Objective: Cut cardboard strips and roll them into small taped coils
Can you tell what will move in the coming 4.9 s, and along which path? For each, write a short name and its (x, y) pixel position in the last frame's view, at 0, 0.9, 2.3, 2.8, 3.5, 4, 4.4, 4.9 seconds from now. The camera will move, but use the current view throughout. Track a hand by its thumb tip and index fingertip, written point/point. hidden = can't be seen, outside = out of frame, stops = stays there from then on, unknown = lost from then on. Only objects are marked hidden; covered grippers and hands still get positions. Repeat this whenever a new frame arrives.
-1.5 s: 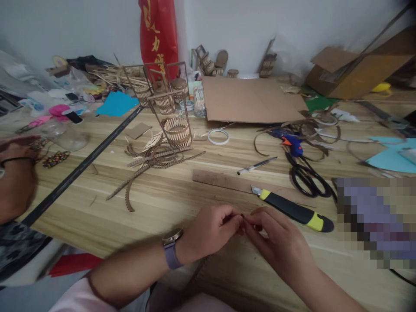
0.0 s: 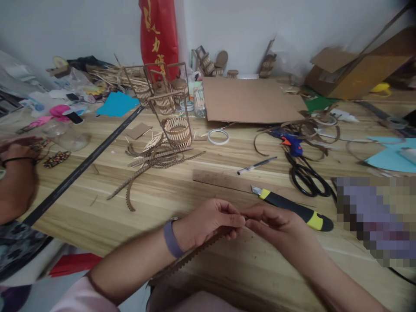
corrugated cardboard strip: (198, 250) (198, 245) (197, 250) (197, 251) (200, 246) (196, 248) (200, 246) (205, 242)
left hand: (253, 221)/(239, 221) (255, 230)/(241, 229) (241, 224)/(239, 225) (239, 225)/(239, 225) (246, 225)/(242, 224) (241, 226)/(238, 226) (254, 230)/(247, 230) (250, 225)/(243, 224)
right hand: (244, 220)/(238, 221) (249, 225)/(245, 228) (245, 223)/(240, 223) (246, 223)/(236, 220) (246, 222)/(240, 220) (246, 222)/(237, 218) (249, 225)/(245, 226) (247, 223)/(244, 224)

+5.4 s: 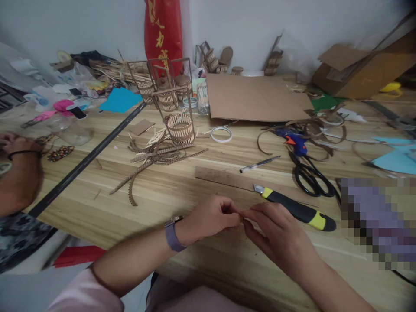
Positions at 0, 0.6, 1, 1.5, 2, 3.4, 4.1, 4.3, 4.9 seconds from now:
left hand: (242, 221)/(239, 222) (251, 225)/(247, 225) (240, 222)/(241, 223) (246, 226)/(245, 227) (251, 225)/(247, 226) (242, 219)/(239, 223) (250, 222)/(248, 225) (246, 220)/(246, 223) (246, 224)/(245, 225)
right hand: (249, 219)/(240, 216) (251, 221)/(245, 219) (246, 221)/(238, 217) (250, 221)/(244, 223) (250, 221)/(247, 221) (247, 219)/(237, 215) (249, 219)/(246, 221) (246, 218)/(243, 219) (251, 220)/(243, 219)

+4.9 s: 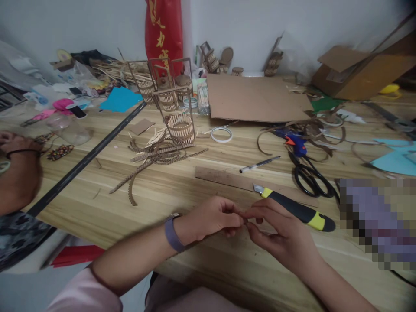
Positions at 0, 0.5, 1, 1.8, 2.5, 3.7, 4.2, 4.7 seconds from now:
left hand: (246, 224)/(245, 225) (251, 220)/(248, 223) (243, 218)/(240, 219) (248, 218)/(246, 221) (251, 221)/(247, 225) (257, 225)/(250, 228) (252, 217)/(246, 221) (255, 222)/(245, 224)

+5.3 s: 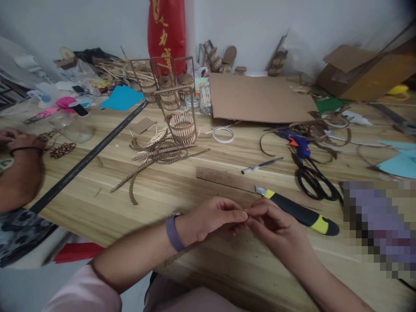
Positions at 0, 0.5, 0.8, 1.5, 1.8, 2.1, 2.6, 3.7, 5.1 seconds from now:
corrugated cardboard strip: (211, 235) (210, 234) (212, 234) (212, 235) (213, 234) (214, 233) (215, 230) (216, 232) (219, 230)
left hand: (255, 216)/(245, 225) (258, 222)/(248, 226) (254, 220)/(248, 225) (258, 218)/(246, 226) (256, 216)/(245, 225) (255, 221)/(243, 226) (257, 218)/(246, 225) (259, 232)/(251, 232) (255, 226)/(249, 227)
right hand: (247, 216)/(245, 218) (249, 218)/(247, 221) (248, 218)/(246, 219) (249, 216)/(247, 218) (247, 217)/(243, 217) (247, 221)/(239, 219) (246, 217)/(244, 219) (249, 226)/(248, 229) (247, 223)/(245, 221)

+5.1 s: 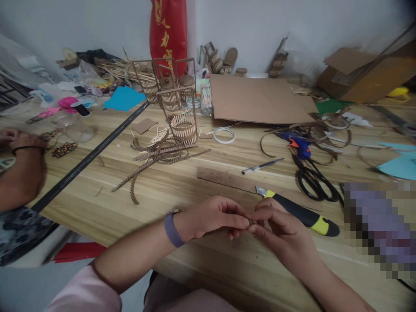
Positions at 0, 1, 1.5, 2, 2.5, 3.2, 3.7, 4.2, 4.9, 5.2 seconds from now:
corrugated cardboard strip: (220, 230) (219, 231) (221, 232) (223, 229) (222, 229) (223, 229) (223, 230) (224, 230) (218, 234) (222, 218)
left hand: (256, 225)/(249, 227) (260, 226)/(250, 230) (254, 226)/(245, 229) (259, 225)/(248, 229) (259, 227)/(246, 229) (251, 222)/(246, 226) (262, 225)/(249, 231) (254, 219)/(239, 227) (252, 214)/(256, 214) (256, 226)/(253, 220)
right hand: (247, 223)/(246, 221) (246, 222)/(244, 222) (248, 223)/(242, 220) (246, 223)/(245, 220) (248, 225)/(246, 220) (247, 220)/(243, 217) (247, 225)/(245, 222) (247, 221)/(242, 221) (255, 213)/(251, 216) (252, 216)/(245, 220)

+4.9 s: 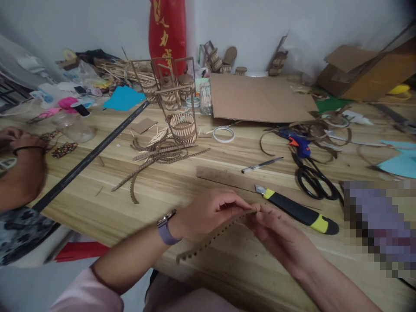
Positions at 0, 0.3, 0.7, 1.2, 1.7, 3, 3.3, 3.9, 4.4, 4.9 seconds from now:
corrugated cardboard strip: (217, 232) (221, 217) (228, 253) (221, 192) (213, 203) (220, 215) (209, 250) (207, 234) (211, 260) (209, 239)
left hand: (251, 212)/(255, 212) (255, 224)/(253, 219) (253, 223)/(245, 223) (259, 218)/(248, 220) (252, 217)/(247, 222) (254, 228)/(256, 224) (261, 234)/(249, 230) (252, 235)/(246, 235) (241, 233)/(238, 234) (257, 228)/(245, 231)
right hand: (254, 212)/(250, 215) (251, 214)/(244, 218) (252, 217)/(253, 225) (254, 220)/(252, 216) (258, 220)/(257, 222) (259, 218)/(257, 222) (252, 227)/(248, 231) (257, 229)/(255, 233) (241, 228)/(237, 226) (245, 227)/(240, 223)

